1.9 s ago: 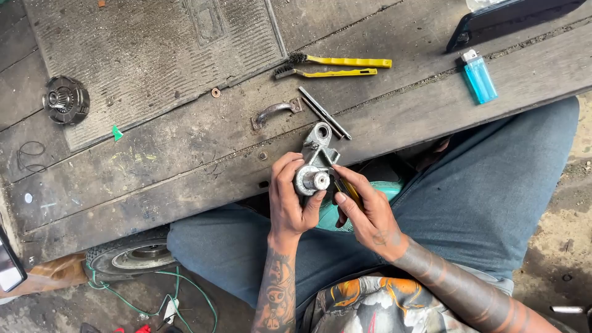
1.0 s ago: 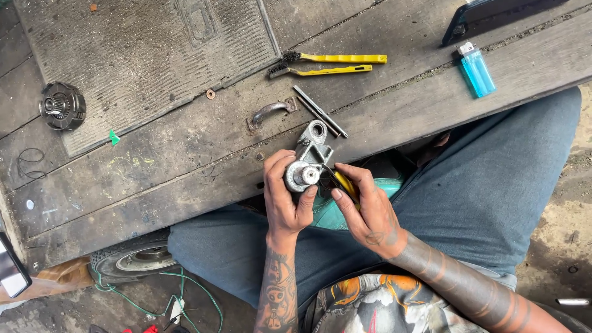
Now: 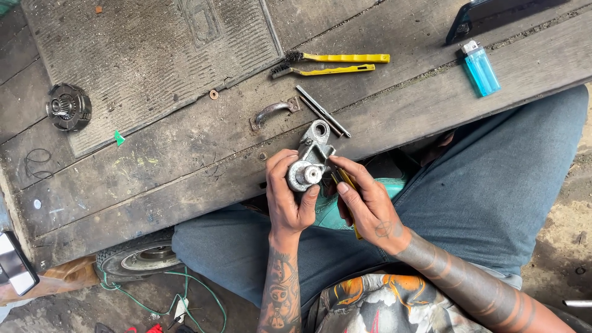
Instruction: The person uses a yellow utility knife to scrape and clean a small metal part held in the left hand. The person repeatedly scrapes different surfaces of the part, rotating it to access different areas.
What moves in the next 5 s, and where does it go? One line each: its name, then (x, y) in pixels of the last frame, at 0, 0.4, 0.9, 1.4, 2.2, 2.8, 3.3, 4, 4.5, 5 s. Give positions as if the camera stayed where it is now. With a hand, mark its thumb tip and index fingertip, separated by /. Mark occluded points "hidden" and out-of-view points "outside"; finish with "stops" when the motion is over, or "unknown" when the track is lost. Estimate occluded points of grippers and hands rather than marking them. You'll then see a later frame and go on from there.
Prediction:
silver metal bracket with shaft: (312, 156) (312, 156) (312, 156) (311, 156) (313, 157) (318, 159) (288, 159) (287, 168) (298, 174) (288, 158)
yellow utility knife: (348, 191) (348, 190) (348, 187) (351, 183) (354, 185) (375, 173) (372, 164) (363, 162) (338, 166) (330, 144)
left hand: (317, 188)/(296, 157) (316, 188)/(297, 157) (315, 189)/(296, 157) (314, 188)/(295, 157) (315, 191)/(297, 159) (326, 194)/(300, 161) (316, 185)/(292, 175) (298, 205)/(271, 181) (315, 218)/(298, 188) (293, 193)/(290, 169)
right hand: (345, 185)/(333, 159) (345, 185)/(333, 159) (347, 184)/(332, 161) (346, 181)/(330, 164) (342, 180)/(327, 159) (378, 169)/(372, 141) (375, 169)/(366, 150) (362, 167)/(352, 153) (334, 167)/(321, 160) (319, 150)/(307, 145)

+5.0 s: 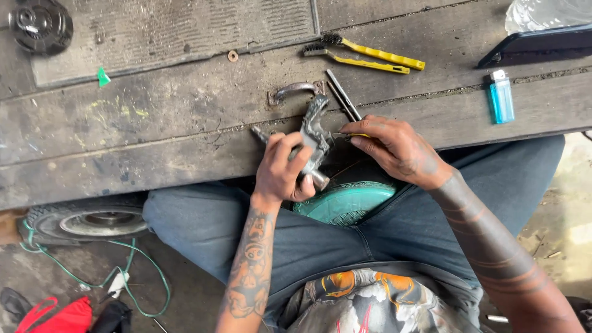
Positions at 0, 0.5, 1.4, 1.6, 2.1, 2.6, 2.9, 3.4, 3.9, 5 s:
silver metal bracket with shaft: (312, 141) (305, 131) stops
yellow utility knife: (364, 135) (374, 122) (361, 136) (365, 135) (371, 125) (373, 128) (373, 130) (372, 130) (372, 120) (371, 122)
left hand: (311, 178)/(310, 152) (289, 161)/(301, 141) (321, 163)/(306, 140) (320, 164)/(306, 141) (319, 166)/(305, 143) (318, 166)/(307, 143) (318, 166)/(307, 141) (321, 164)/(306, 141) (322, 165)/(306, 143) (326, 169)/(307, 143)
right hand: (350, 138)/(338, 131) (345, 126)/(336, 123) (334, 142)/(327, 141) (334, 144)/(333, 146) (336, 143)/(335, 144) (333, 141)/(332, 143) (333, 144)/(335, 146) (338, 148)/(334, 146) (342, 149)/(334, 144) (333, 143)/(331, 143)

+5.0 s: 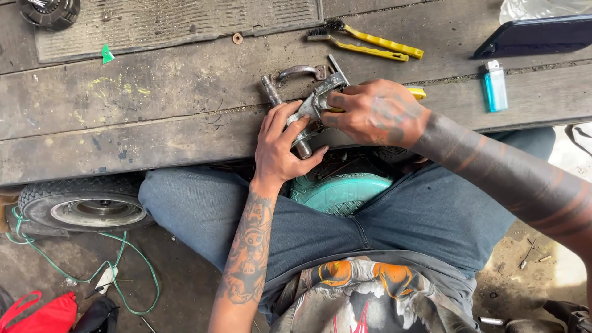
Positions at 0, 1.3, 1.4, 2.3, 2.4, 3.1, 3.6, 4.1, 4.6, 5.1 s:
yellow utility knife: (374, 102) (369, 83) (369, 91) (373, 115) (373, 113) (372, 120) (360, 138) (354, 127) stops
left hand: (328, 148)/(310, 121) (333, 167)/(309, 122) (334, 166)/(309, 123) (333, 162)/(309, 121) (333, 163)/(309, 120) (332, 162)/(310, 121) (344, 160)/(310, 119) (343, 159)/(311, 117) stops
right hand: (335, 122)/(334, 122) (330, 128)/(331, 118) (330, 134)/(327, 118) (339, 124)/(345, 126) (333, 124)/(341, 127) (335, 145)/(339, 148) (344, 132)/(341, 122) (336, 119)/(333, 116) stops

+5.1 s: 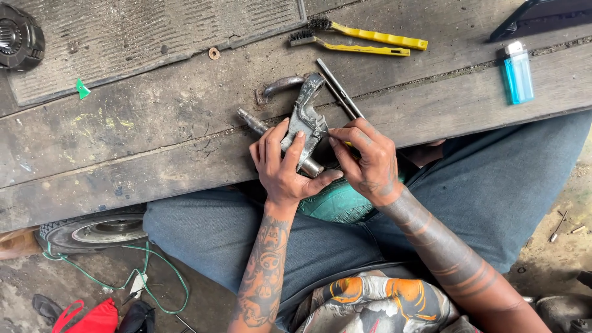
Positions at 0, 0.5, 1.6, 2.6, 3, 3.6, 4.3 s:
yellow utility knife: (352, 146) (351, 148) (357, 154) (353, 164) (352, 161) (353, 157) (355, 155)
right hand: (333, 135)/(328, 135) (332, 135)/(328, 135) (333, 141)/(330, 141) (327, 152)/(323, 154) (327, 150)/(322, 148) (325, 152)/(327, 148) (332, 147)/(334, 149)

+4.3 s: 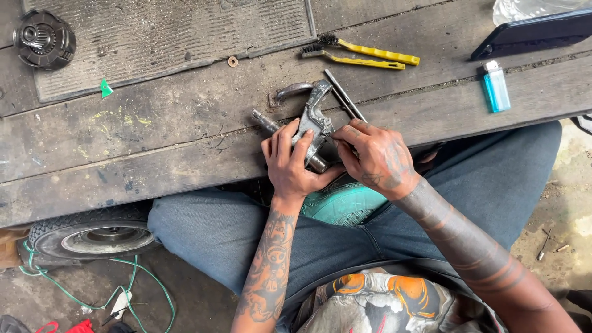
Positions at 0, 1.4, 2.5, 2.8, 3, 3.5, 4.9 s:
left hand: (350, 170)/(313, 134) (349, 168)/(312, 133) (348, 166)/(312, 134) (343, 159)/(312, 134) (339, 156)/(313, 134) (337, 156)/(313, 135) (342, 157)/(314, 134)
right hand: (338, 144)/(340, 145) (338, 145)/(341, 148) (329, 149)/(336, 152) (330, 148)/(335, 152) (329, 150)/(334, 153) (330, 150)/(330, 151) (328, 148)/(335, 157)

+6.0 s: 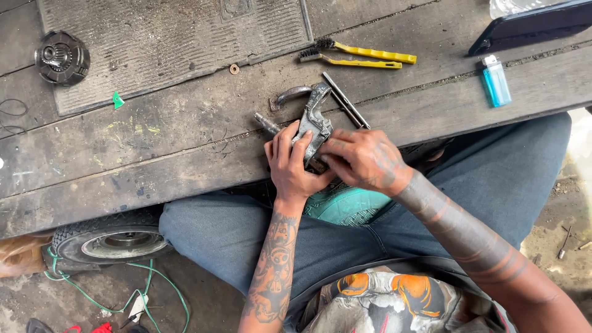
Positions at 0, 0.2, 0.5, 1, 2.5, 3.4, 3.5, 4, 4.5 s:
yellow utility knife: (355, 157) (354, 152) (354, 159) (360, 151) (370, 152) (365, 145) (358, 141) (377, 172) (369, 179)
left hand: (338, 157)/(311, 136) (343, 160)/(311, 136) (336, 155)/(311, 136) (339, 158)/(299, 126) (340, 156)/(297, 126) (346, 162)/(291, 127) (348, 163)/(293, 127) (348, 173)/(303, 122) (339, 177)/(298, 125)
right hand: (325, 156)/(330, 158) (333, 150)/(333, 152) (328, 153)/(327, 151) (334, 140)/(335, 135) (335, 142)/(335, 136) (345, 137)/(345, 130) (347, 147)/(343, 134) (355, 154)/(354, 138) (365, 188)/(357, 150)

